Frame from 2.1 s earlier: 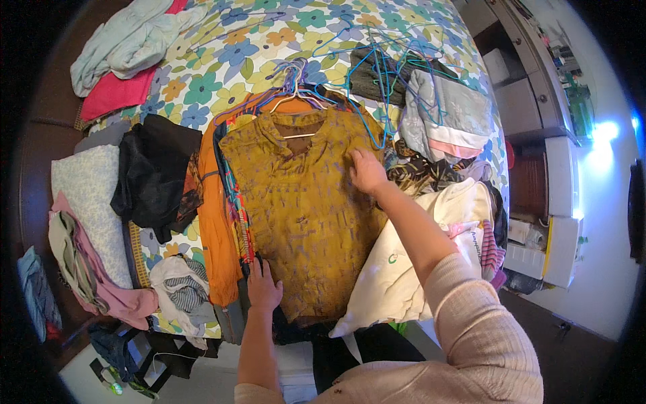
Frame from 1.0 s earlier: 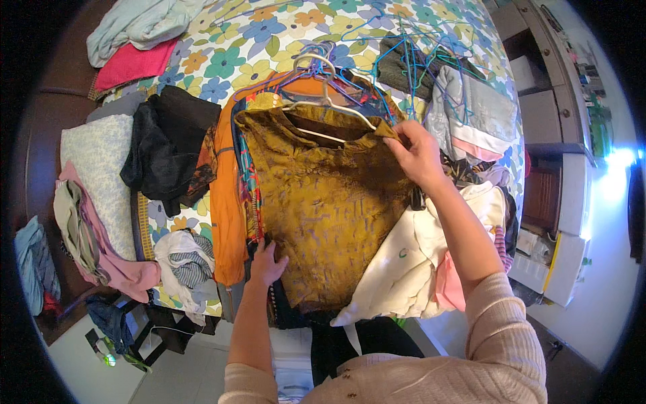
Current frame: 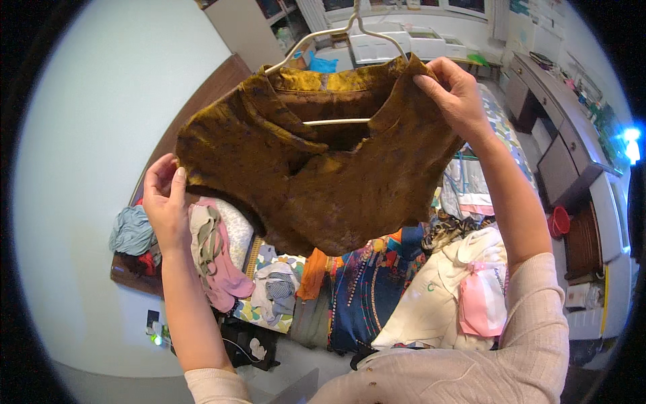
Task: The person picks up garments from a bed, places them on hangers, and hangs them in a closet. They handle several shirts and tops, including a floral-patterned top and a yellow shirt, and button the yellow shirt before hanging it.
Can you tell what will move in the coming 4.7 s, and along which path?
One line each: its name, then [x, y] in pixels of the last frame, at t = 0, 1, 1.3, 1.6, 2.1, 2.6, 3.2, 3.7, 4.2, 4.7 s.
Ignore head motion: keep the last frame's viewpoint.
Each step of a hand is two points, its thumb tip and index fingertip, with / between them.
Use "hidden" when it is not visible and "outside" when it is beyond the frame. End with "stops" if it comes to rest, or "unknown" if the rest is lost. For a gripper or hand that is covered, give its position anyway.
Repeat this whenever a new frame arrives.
mustard yellow patterned shirt on a white hanger: [323, 182] [339, 282] [378, 275] [376, 289] [386, 275] stops
left hand: [175, 168]/[170, 155] [267, 329]/[274, 317] [307, 294]/[302, 286] [346, 241]/[343, 239] [363, 237]/[362, 235] [365, 243]/[366, 236] [372, 246]/[370, 242] [373, 248]/[372, 242] stops
right hand: [415, 80]/[423, 79] [469, 215]/[480, 197] [424, 188]/[436, 183] [387, 226]/[393, 226] [396, 219]/[396, 214] [385, 249]/[382, 245] [384, 246]/[383, 243] [377, 243]/[377, 242] stops

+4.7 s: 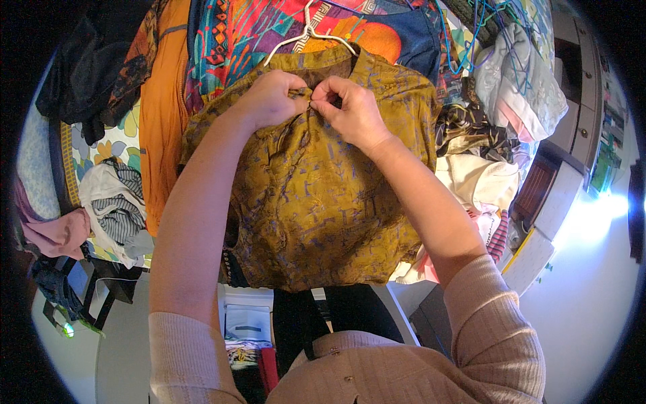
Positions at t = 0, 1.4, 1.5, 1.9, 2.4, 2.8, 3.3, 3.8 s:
left hand: [305, 106]/[302, 91] [309, 109]/[306, 104] [309, 108]/[307, 103] [309, 108]/[306, 102] [315, 107]/[311, 106] [291, 86]/[292, 70] [264, 121]/[268, 108] [252, 129]/[256, 123]
right hand: [317, 103]/[320, 98] [318, 102]/[320, 100] [317, 100]/[320, 100] [316, 100]/[318, 101] [316, 98]/[318, 104] [327, 91]/[326, 93] [306, 127]/[305, 111] [290, 132]/[283, 125]

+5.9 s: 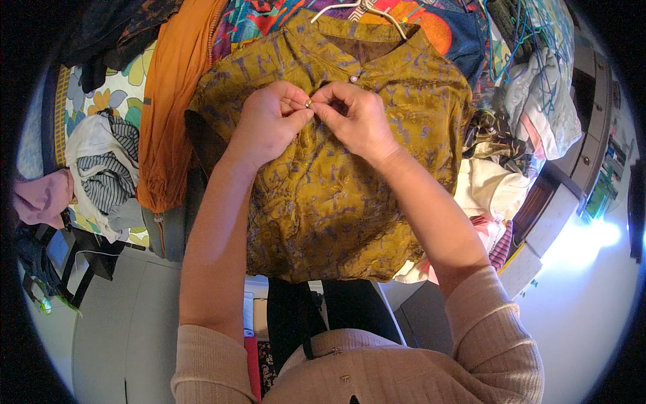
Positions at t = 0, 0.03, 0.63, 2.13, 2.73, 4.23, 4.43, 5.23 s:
left hand: [309, 111]/[303, 104] [309, 112]/[303, 104] [306, 111]/[307, 102] [307, 103]/[309, 94] [303, 99]/[304, 92] [307, 105]/[312, 101] stops

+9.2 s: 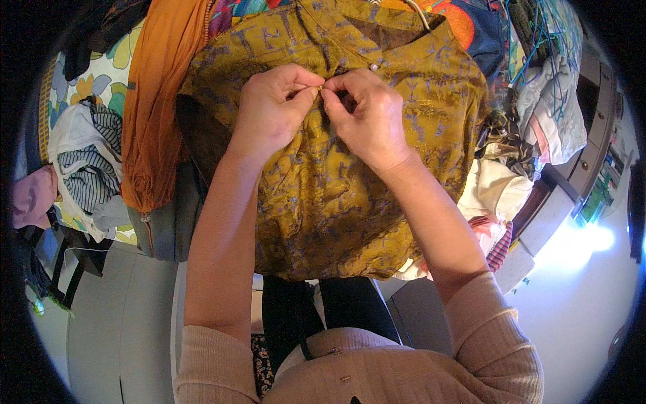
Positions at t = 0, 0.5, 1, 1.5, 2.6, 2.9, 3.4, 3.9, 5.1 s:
mustard yellow patterned shirt on a white hanger: [341, 164] [341, 164] [341, 162] [340, 162] [342, 149] [350, 145] [347, 150] [349, 151] [342, 152]
left hand: [312, 90]/[316, 83] [311, 89]/[316, 83] [311, 87]/[316, 81] [313, 88]/[316, 82] [319, 90]/[315, 78] [242, 87]/[223, 65] [155, 96]/[146, 85] [286, 120]/[284, 94] [270, 135]/[282, 110]
right hand: [329, 94]/[333, 90] [330, 91]/[336, 89] [330, 89]/[332, 90] [326, 89]/[329, 93] [371, 80]/[372, 73] [447, 45]/[456, 36] [432, 48]/[450, 35] [345, 54]/[350, 37] [360, 44]/[364, 50]

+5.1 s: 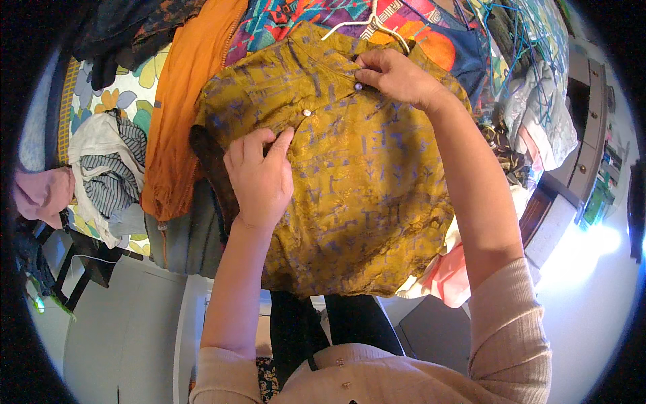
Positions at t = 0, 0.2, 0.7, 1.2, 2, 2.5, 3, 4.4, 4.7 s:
mustard yellow patterned shirt on a white hanger: [343, 172] [345, 172] [342, 173] [337, 172] [341, 174] [339, 168] [346, 172] outside outside
left hand: [280, 156]/[291, 135] [299, 150]/[297, 135] [247, 169]/[238, 163] [253, 180]/[242, 176] [268, 194]/[268, 180] [234, 195]/[219, 180] [299, 177]/[297, 139] unknown
right hand: [356, 75]/[360, 80] [356, 77]/[358, 81] [358, 82]/[360, 84] [360, 92]/[358, 89] [352, 83]/[367, 92] [408, 53]/[411, 51] [397, 36]/[406, 34] [474, 381]/[481, 368] [463, 119]/[457, 112]

